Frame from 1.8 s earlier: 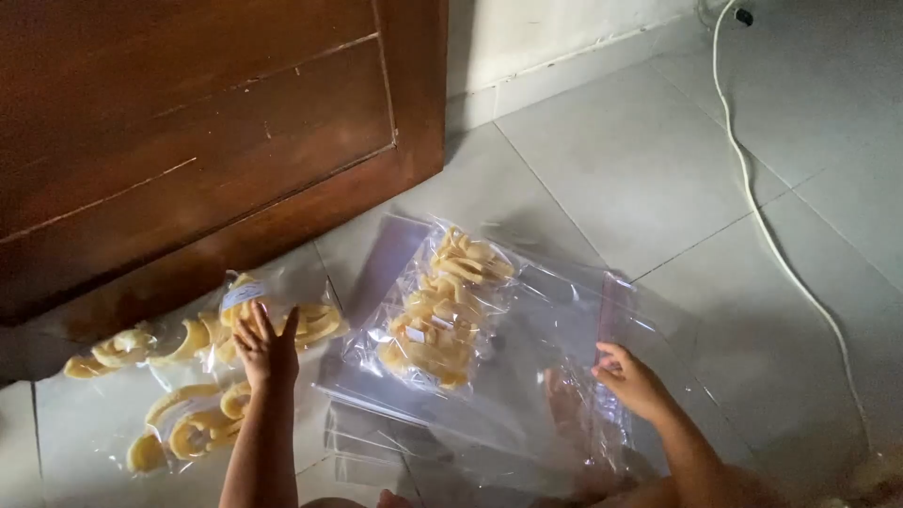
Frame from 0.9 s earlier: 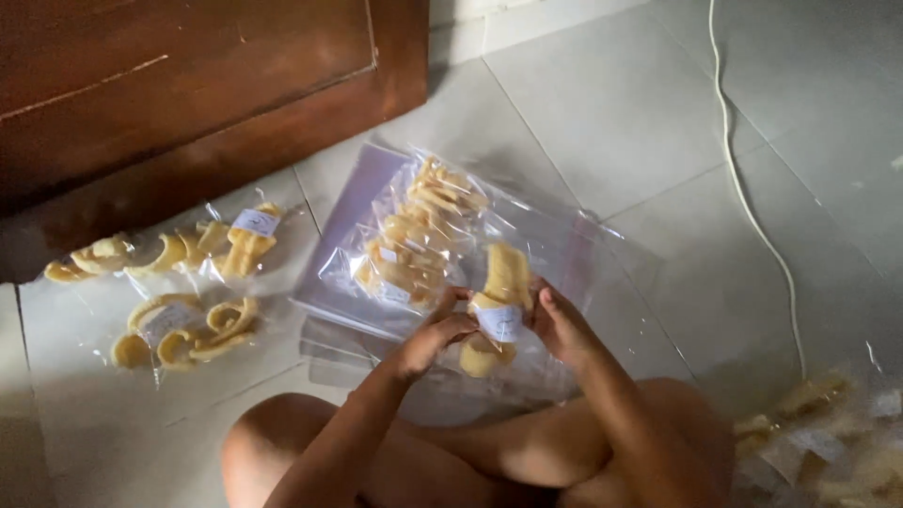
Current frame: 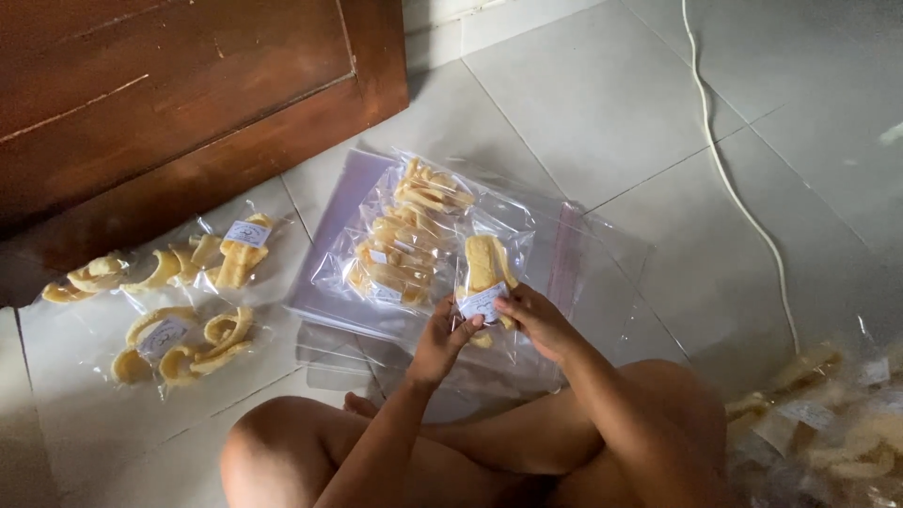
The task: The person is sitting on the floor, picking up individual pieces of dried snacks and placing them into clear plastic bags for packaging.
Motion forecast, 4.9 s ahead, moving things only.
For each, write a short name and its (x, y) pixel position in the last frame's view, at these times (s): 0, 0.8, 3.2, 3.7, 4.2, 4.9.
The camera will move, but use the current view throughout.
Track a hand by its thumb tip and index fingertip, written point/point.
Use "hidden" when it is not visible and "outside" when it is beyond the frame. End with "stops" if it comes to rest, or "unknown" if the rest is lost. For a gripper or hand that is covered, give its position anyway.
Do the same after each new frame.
small labeled packet of flat yellow snacks: (485, 286) (500, 292) (511, 288) (528, 279) (584, 255) (714, 133)
left hand: (483, 318)/(473, 295) (497, 336)/(483, 297) unknown
right hand: (496, 298)/(510, 303) (503, 291)/(513, 273) (526, 274)/(540, 267) (542, 267)/(552, 262) (622, 249)/(612, 241) (861, 91)/(846, 70)

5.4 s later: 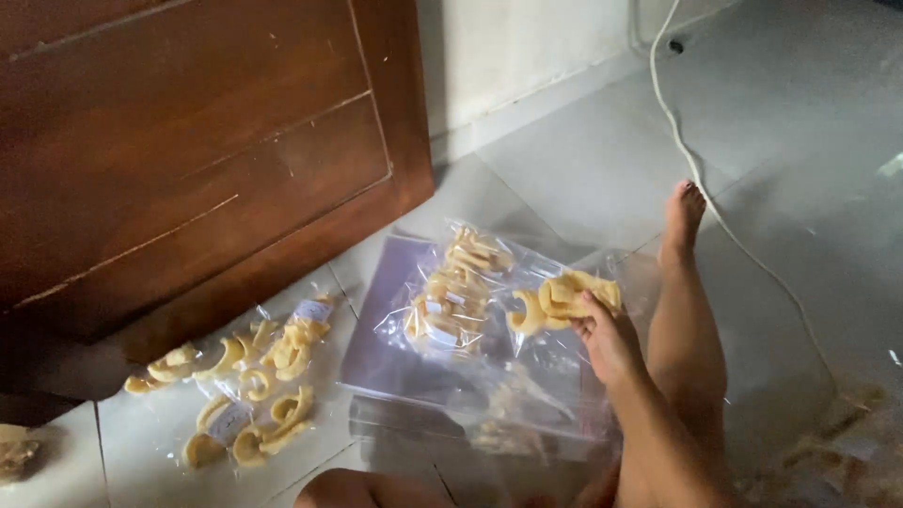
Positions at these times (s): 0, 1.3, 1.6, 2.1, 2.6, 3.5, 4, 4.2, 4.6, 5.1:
small labeled packet of flat yellow snacks: (562, 302) (499, 282) (493, 288) (503, 348) (446, 385) (407, 363) (407, 309) (368, 273) (369, 180) (450, 331)
large clear plastic bag with snack packets: (487, 332) (474, 328) (476, 328) (458, 314) (458, 314) (458, 314) (453, 304) (436, 285) (396, 220) (477, 318)
right hand: (583, 290)/(584, 290) (517, 269)/(516, 272) (506, 270)/(509, 276) (524, 328)/(507, 329) (576, 310)/(592, 294) (558, 277)/(557, 267) (506, 246)/(502, 249) (503, 300)/(504, 275) (419, 349)/(420, 313) (570, 317)/(556, 320)

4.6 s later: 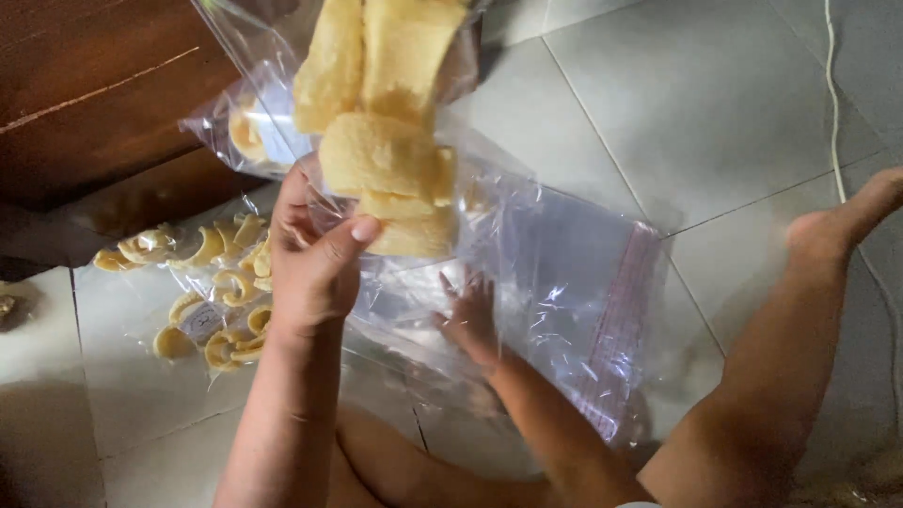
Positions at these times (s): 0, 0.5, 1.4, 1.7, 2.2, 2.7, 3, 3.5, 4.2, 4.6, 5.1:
small labeled packet of flat yellow snacks: (384, 127) (467, 319) (433, 265) (477, 353) (489, 404) (456, 418) (427, 329) (481, 353) (509, 288) (519, 278) (624, 378)
large clear plastic bag with snack packets: (409, 212) (505, 305) (491, 271) (506, 270) (513, 272) (512, 267) (504, 274) (502, 279) (502, 279) (490, 275) (488, 272)
left hand: (377, 230)/(346, 172) (456, 358)/(443, 334) (411, 303)/(388, 271) (462, 366)/(419, 342) (480, 403)/(472, 369) (412, 438)/(436, 390) (411, 359)/(418, 329) (465, 385)/(457, 340) (433, 321)/(404, 314) (421, 325)/(423, 328) (423, 350)/(397, 316)
right hand: (430, 314)/(440, 272) (617, 323)/(599, 321) (570, 233)/(592, 216) (602, 274)/(625, 247) (438, 296)/(450, 274) (436, 257)/(442, 215) (447, 238)/(449, 214) (469, 326)/(485, 302) (500, 268)/(517, 259) (524, 252)/(526, 255) (617, 352)/(637, 374)

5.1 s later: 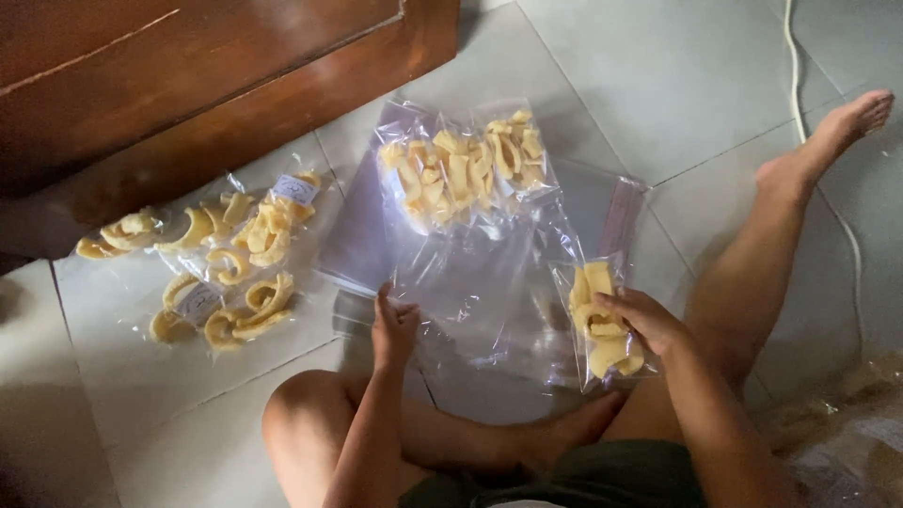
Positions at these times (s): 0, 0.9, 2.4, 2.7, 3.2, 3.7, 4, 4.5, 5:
small labeled packet of flat yellow snacks: (602, 322) (620, 359) (569, 381) (579, 402) (509, 331) (508, 287) (496, 280) (501, 241) (484, 242)
left hand: (414, 316)/(387, 286) (476, 340)/(458, 336) (446, 322)/(447, 314) (456, 299)/(454, 294) (476, 325)/(476, 323) (470, 325)/(483, 306) (461, 326)/(476, 313) (469, 326)/(472, 322) (468, 326)/(473, 325)
right hand: (594, 298)/(614, 317) (605, 329)/(617, 353) (563, 364)/(555, 350) (556, 386)/(569, 349) (508, 310)/(516, 312) (520, 265)/(525, 275) (512, 275)/(515, 272) (522, 223)/(547, 235) (479, 259)/(483, 226)

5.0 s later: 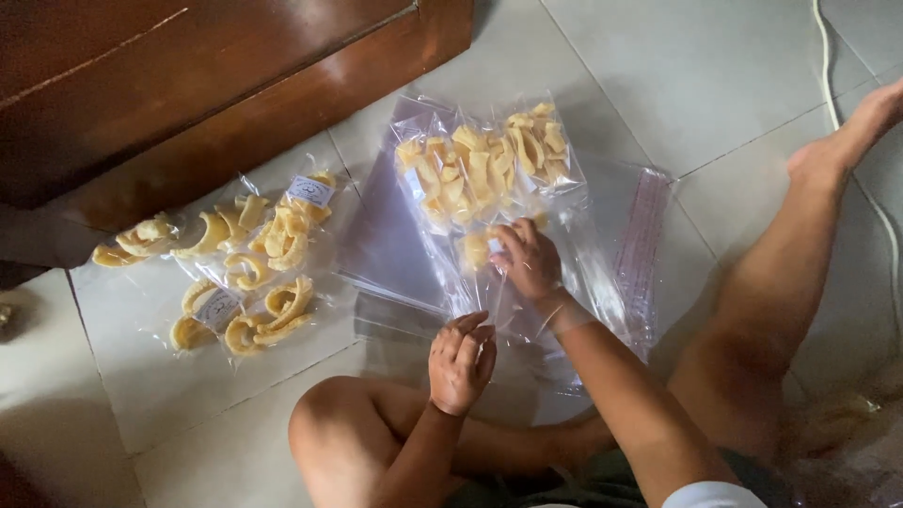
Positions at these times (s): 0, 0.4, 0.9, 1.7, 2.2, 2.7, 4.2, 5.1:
small labeled packet of flat yellow snacks: (501, 243) (501, 227) (489, 227) (498, 219) (496, 229) stops
large clear plastic bag with snack packets: (502, 226) (501, 221) (499, 220) (500, 219) (494, 233) (500, 241) (509, 248) (509, 248)
small labeled packet of curled yellow snacks: (269, 316) (269, 316) (269, 316) (269, 316) (269, 316) (269, 316) (553, 344) (611, 404)
left hand: (487, 331)/(492, 330) (493, 334)/(495, 330) (493, 331)/(494, 328) (486, 337)/(495, 336) (492, 336)/(493, 337) (481, 349)/(492, 343) (495, 367)/(515, 320) (561, 392)/(541, 343)
right hand: (494, 258)/(497, 225) (489, 246)/(502, 211) (501, 235)/(497, 216) (513, 247)/(506, 236) (578, 280)/(606, 242) (576, 316)/(618, 282) (621, 384)/(576, 346) (707, 415)/(674, 385)

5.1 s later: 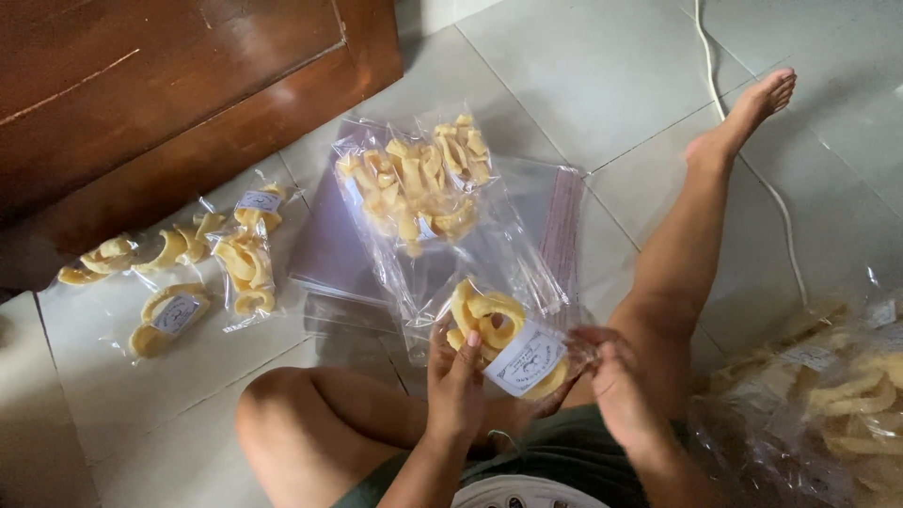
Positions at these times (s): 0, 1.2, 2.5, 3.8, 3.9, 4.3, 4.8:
large clear plastic bag with snack packets: (442, 236) (442, 236) (442, 236) (445, 231) (444, 230) (445, 221) (443, 216)
small labeled packet of curled yellow snacks: (511, 340) (512, 344) (562, 332) (510, 255) (507, 245) (509, 219) (505, 215)
left hand: (476, 340)/(464, 305) (481, 326)/(474, 302) (484, 329)/(496, 328) (491, 284)/(493, 269) (492, 285)/(494, 270) (502, 296)/(507, 280) (506, 294)/(509, 278)
right hand: (604, 353)/(582, 335) (564, 250)/(543, 240) (584, 382)/(599, 342) (504, 283)/(530, 278) (503, 273)/(529, 266) (513, 255)/(536, 242) (528, 259)/(536, 254)

